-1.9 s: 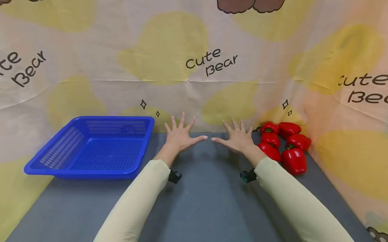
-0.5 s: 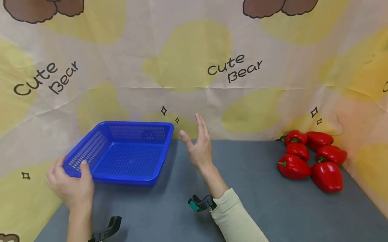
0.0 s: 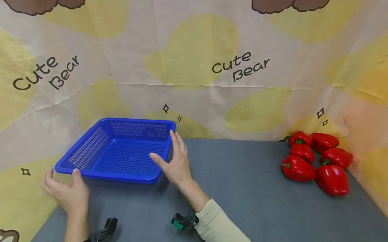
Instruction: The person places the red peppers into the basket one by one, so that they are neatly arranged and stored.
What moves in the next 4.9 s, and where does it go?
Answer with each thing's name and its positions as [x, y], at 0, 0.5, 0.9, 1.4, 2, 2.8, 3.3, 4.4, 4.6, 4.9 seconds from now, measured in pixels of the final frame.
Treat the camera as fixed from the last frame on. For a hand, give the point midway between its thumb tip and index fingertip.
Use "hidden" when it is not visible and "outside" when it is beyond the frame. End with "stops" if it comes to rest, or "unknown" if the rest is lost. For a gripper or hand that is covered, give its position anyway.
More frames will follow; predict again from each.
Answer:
blue plastic basket: [123, 151] [122, 151] [123, 151] [140, 153] [166, 152] [200, 154] [219, 155] stops
left hand: [58, 169] [55, 167] [63, 169] [84, 163] [110, 162] [148, 165] [170, 166] [170, 153] [171, 146] [170, 139]
right hand: [159, 142] [153, 155] [158, 160] [181, 163] [209, 166] [250, 169] [274, 170] [272, 167] stops

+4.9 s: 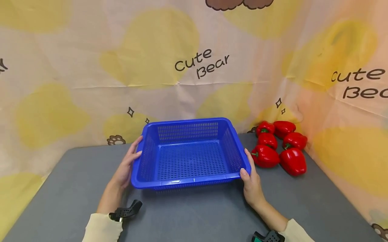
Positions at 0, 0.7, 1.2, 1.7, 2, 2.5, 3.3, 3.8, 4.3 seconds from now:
right hand: [241, 159] [242, 159] [242, 158] [241, 158] [241, 157] [251, 155] [259, 151] [258, 153] [263, 151]

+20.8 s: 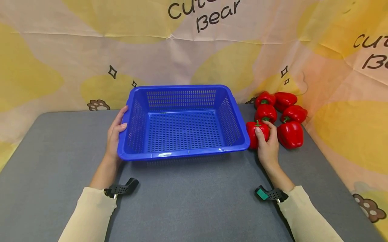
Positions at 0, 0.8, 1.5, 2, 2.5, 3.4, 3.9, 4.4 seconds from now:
red bell pepper: [258, 134] [265, 123] [239, 101] [227, 110] [223, 121] [220, 133] stops
right hand: [259, 124] [270, 113] [241, 90] [223, 105] [217, 117] [214, 132] stops

